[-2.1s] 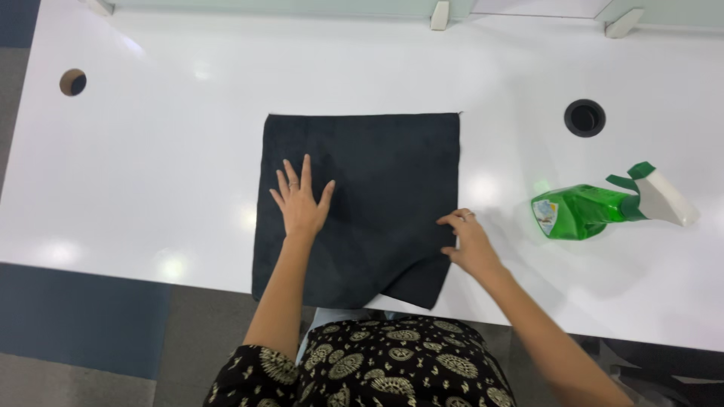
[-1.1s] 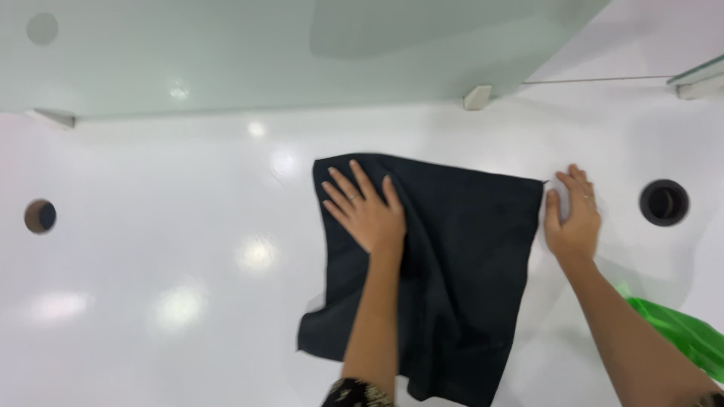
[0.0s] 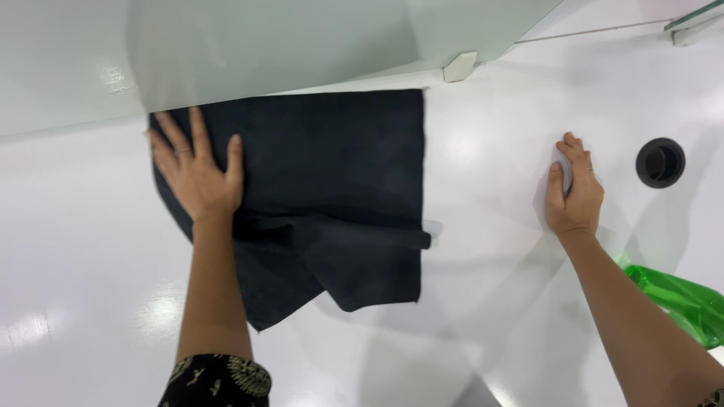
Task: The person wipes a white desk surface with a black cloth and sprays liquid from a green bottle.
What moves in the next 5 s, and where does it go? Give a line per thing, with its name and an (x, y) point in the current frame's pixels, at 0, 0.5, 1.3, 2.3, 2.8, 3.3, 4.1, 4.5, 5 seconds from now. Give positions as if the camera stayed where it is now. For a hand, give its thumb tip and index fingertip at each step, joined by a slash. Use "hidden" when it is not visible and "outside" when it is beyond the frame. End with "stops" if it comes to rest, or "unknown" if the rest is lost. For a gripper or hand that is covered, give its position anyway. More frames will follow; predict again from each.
black cloth: (305, 198) (377, 207) (411, 202) (391, 162) (405, 206) (384, 207) (364, 228) (414, 248) (362, 331)
left hand: (237, 137)/(194, 108) (366, 108)/(322, 83) (406, 112)/(376, 75) (414, 61)/(392, 31) (435, 149)/(411, 122) (384, 164)/(357, 131) (411, 174)/(384, 143) (447, 203)/(421, 178) (337, 299)/(308, 269)
right hand: (560, 165)/(560, 144) (549, 165)/(554, 145) (546, 166)/(548, 147) (520, 136)/(523, 119) (500, 100)/(496, 90) (491, 100)/(492, 92) (477, 104)/(488, 85) (502, 117)/(508, 98) (538, 278)/(534, 257)

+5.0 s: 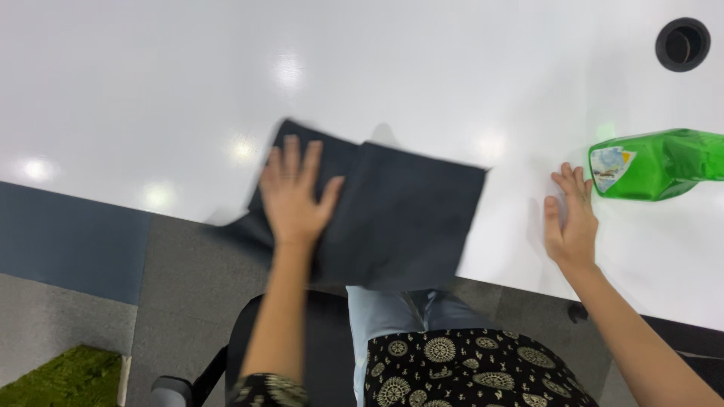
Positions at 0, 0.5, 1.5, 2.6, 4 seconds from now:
black cloth: (356, 215) (335, 217) (472, 224) (561, 211) (561, 53)
green spray bottle: (662, 164) (662, 164) (662, 164) outside outside
left hand: (337, 179)/(313, 142) (312, 194)/(283, 162) (476, 206)/(456, 170) (562, 155)/(536, 120) outside
right hand: (552, 197)/(555, 177) (528, 214)/(537, 192) (556, 196)/(568, 178) (684, 152)/outside (682, 177)/outside

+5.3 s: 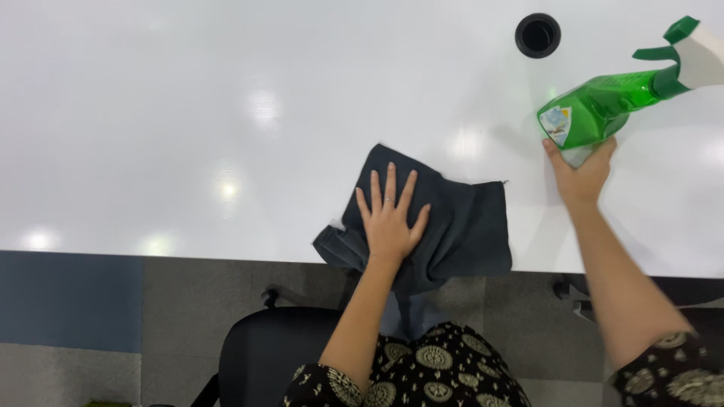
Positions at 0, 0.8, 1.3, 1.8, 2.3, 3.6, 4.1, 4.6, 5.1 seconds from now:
black cloth: (419, 226) (423, 227) (379, 197) (354, 197) (347, 192) (342, 199) (342, 200) (338, 199) (283, 168)
green spray bottle: (617, 99) (672, 93) (657, 102) (599, 105) (638, 111) (715, 253) outside outside outside
left hand: (427, 208)/(414, 174) (412, 172)/(395, 139) (361, 108)/(347, 79) (427, 168)/(406, 142) (420, 162)/(400, 138) (402, 154)/(383, 130) (406, 155)/(386, 130) (404, 149)/(380, 126) (397, 78)/(353, 66)
right hand: (546, 145)/(600, 126) (656, 148)/outside (631, 84)/(641, 44) (576, 81)/(579, 71) (603, 52)/(611, 66) (660, 180)/(659, 192) (679, 162)/(694, 192) outside outside

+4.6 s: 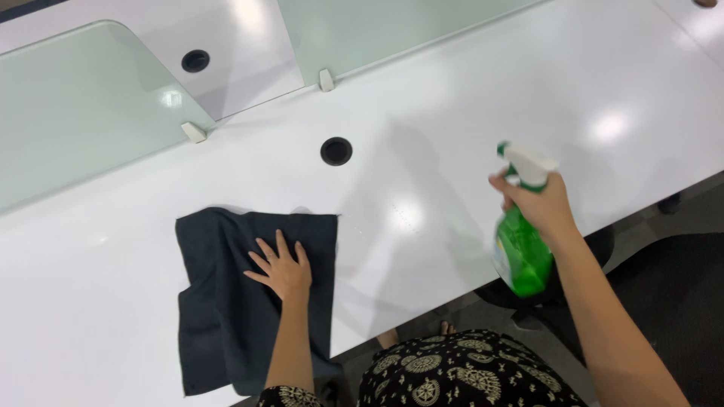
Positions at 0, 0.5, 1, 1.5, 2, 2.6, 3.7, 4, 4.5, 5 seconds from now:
black cloth: (258, 300) (195, 291) stops
green spray bottle: (524, 226) (505, 135) (501, 207) stops
black mesh-back office chair: (639, 288) (639, 288) (639, 288) (639, 288) (604, 316) (590, 366) (605, 343) (623, 347) (658, 362) (627, 348)
left hand: (299, 243)/(276, 230) (256, 205)/(224, 204) (311, 198)/(286, 180) (517, 335)/(528, 288) (545, 303)/(547, 255) (523, 346)/(504, 323) (519, 329)/(483, 315) (541, 327)/(506, 310) (607, 328)/(552, 301) (463, 406)/(429, 383)
right hand: (492, 183)/(499, 181) (493, 108)/(500, 97) (464, 185)/(499, 140) (559, 324)/(575, 277) (544, 303)/(537, 287) (566, 367)/(559, 334) (671, 366)/(662, 342) (700, 379)/(689, 348) outside outside/(697, 289)

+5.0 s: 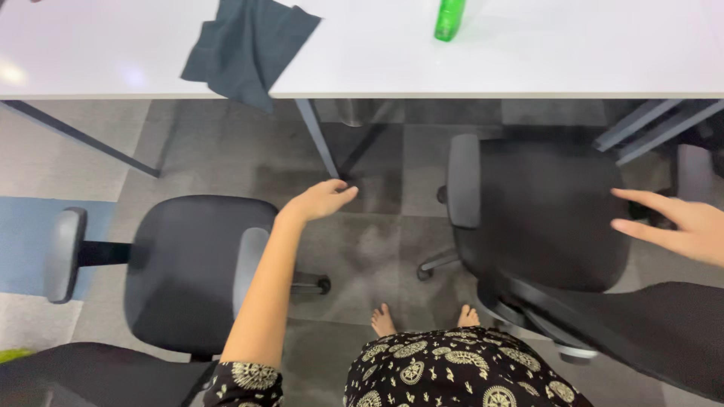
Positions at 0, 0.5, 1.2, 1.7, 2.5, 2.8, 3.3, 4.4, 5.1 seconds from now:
black cloth: (247, 47) (247, 47) (247, 47) (234, 76) (231, 79) (326, 71) (362, 84) (364, 64) (354, 72)
green spray bottle: (450, 17) (450, 17) (450, 17) (450, 17) (500, 20) (498, 22) outside stops
left hand: (354, 189)/(342, 182) (274, 182)/(257, 172) (299, 104)/(285, 104) (301, 102)/(300, 94) (314, 95)/(309, 98) (419, 56)/(418, 55) (359, 70)/(344, 51) (354, 34)/(336, 18) (342, 35)/(328, 20)
right hand: (620, 228)/(623, 196) (446, 181)/(434, 134) (445, 102)/(466, 61) (453, 79)/(511, 57) (496, 73)/(528, 48) (490, 79)/(541, 65) (409, 110)/(422, 97) (415, 46)/(412, 33) (401, 74)/(406, 72)

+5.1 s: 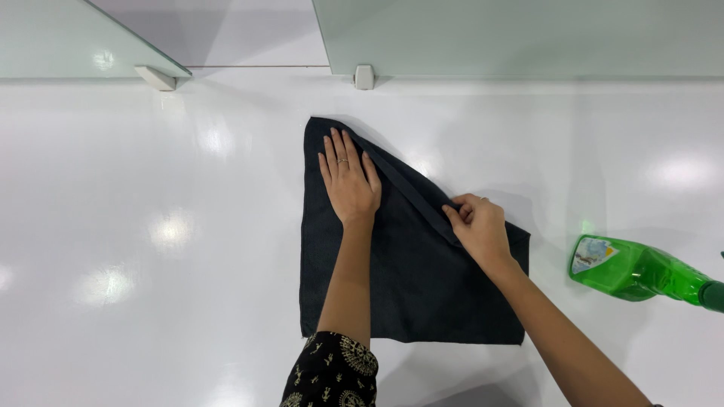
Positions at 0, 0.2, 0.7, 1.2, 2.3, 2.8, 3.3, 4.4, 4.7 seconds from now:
black cloth: (402, 249) (400, 247) (392, 252) (378, 252) (382, 240) (384, 236) (400, 225) (409, 220) (404, 225)
left hand: (363, 155)/(342, 132) (363, 155)/(342, 131) (362, 158)/(342, 131) (358, 157)/(342, 129) (370, 155)/(342, 126) (369, 146)/(344, 124) (367, 144)/(342, 123) (379, 152)/(351, 124) (376, 151)/(347, 123)
right hand: (445, 210)/(451, 205) (451, 204)/(456, 202) (424, 249)/(422, 237) (412, 263)/(400, 247) (432, 210)/(443, 211) (480, 156)/(489, 141) (539, 177)/(542, 172) (430, 184)/(447, 147) (400, 207)/(411, 171)

